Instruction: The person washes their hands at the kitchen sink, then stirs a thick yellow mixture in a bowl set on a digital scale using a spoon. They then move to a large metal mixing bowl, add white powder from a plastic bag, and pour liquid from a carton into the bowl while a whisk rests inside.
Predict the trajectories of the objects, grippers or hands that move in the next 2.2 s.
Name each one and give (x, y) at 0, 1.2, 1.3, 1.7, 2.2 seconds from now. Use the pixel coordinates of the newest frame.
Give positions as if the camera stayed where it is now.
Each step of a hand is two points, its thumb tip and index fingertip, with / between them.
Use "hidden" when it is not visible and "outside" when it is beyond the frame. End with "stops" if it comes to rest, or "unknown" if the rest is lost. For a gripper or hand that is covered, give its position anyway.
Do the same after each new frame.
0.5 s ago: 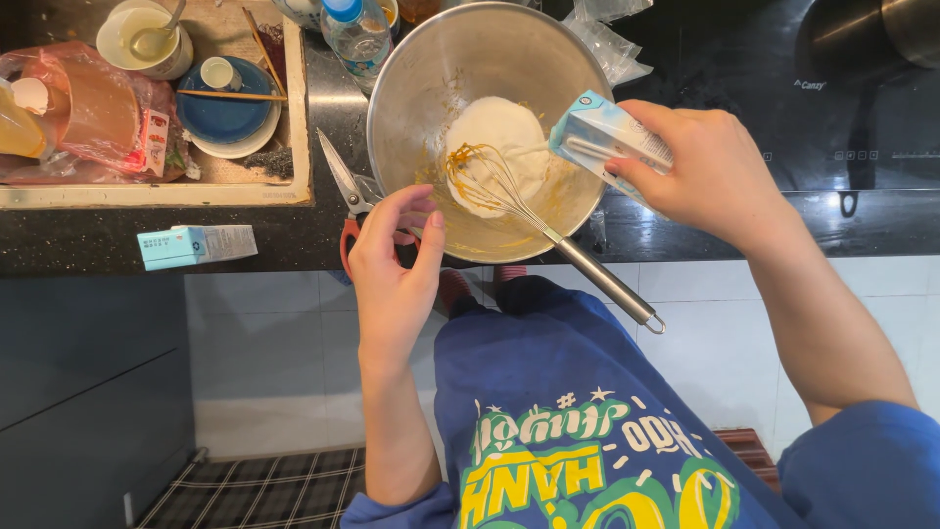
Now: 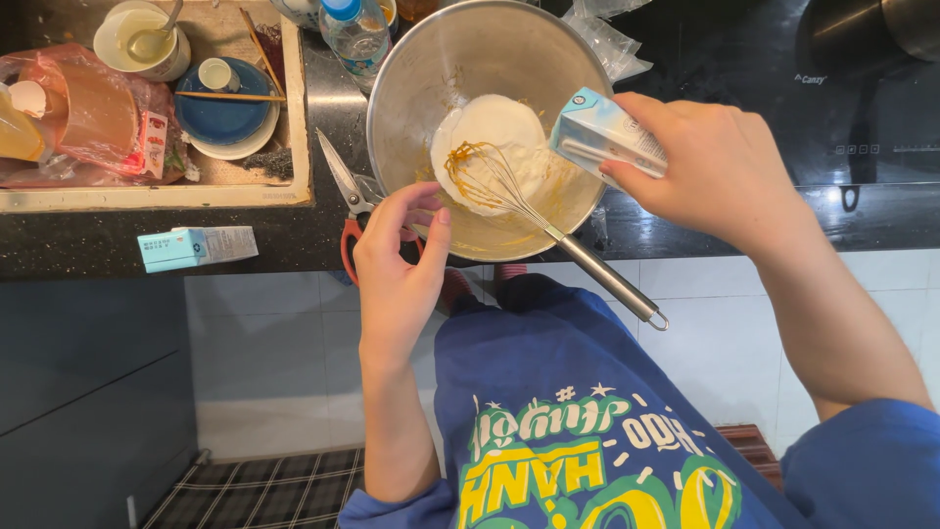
light blue milk carton: (608, 140) (596, 137) (595, 137) (586, 136) (586, 134)
right hand: (609, 167)/(614, 103) (604, 159)/(603, 109) (603, 158)/(599, 110) (590, 163)/(594, 104) (590, 167)/(590, 104)

